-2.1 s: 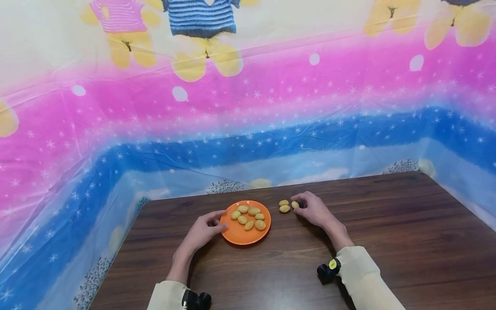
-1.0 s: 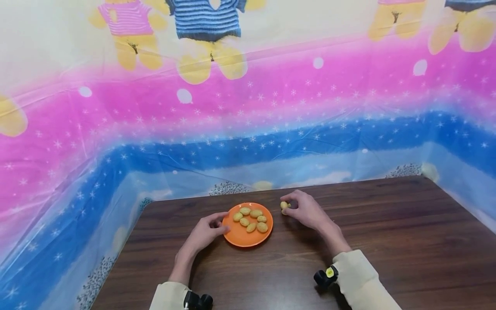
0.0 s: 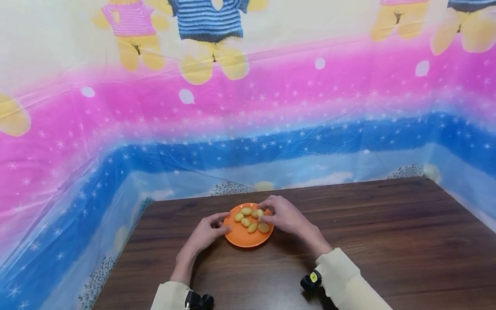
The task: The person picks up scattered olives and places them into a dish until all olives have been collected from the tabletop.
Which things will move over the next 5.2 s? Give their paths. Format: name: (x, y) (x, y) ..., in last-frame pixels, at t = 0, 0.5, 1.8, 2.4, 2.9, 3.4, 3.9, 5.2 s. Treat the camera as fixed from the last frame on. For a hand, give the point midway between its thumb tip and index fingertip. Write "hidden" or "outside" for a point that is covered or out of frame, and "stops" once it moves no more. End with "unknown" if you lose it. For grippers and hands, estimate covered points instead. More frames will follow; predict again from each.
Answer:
yellow-green olive: (260, 213) (249, 216) (236, 227) stops
right hand: (253, 211) (241, 215) (230, 225) (240, 217) (258, 208) (270, 202) (279, 204) (282, 207)

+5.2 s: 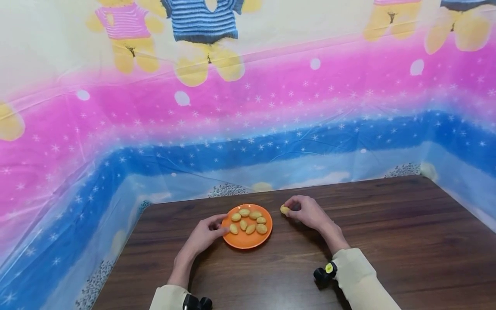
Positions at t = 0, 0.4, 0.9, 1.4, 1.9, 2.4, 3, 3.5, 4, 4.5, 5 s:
yellow-green olive: (285, 210) (283, 209) (275, 211) (265, 215) (254, 221) (243, 231) (237, 233) stops
right hand: (279, 208) (277, 207) (269, 209) (260, 213) (249, 218) (236, 227) (232, 228) (231, 226) (242, 219) (258, 211) (269, 206)

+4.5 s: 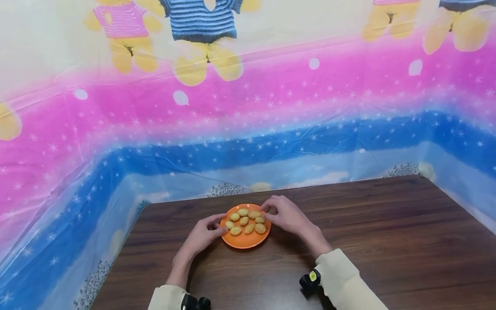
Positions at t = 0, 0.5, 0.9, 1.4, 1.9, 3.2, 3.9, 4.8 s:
yellow-green olive: (284, 207) (284, 207) (284, 207) (283, 207) (283, 207) (266, 212) (255, 223) (244, 234)
right hand: (257, 210) (267, 206) (273, 202) (274, 202) (275, 204) (259, 211) (248, 221) (236, 232)

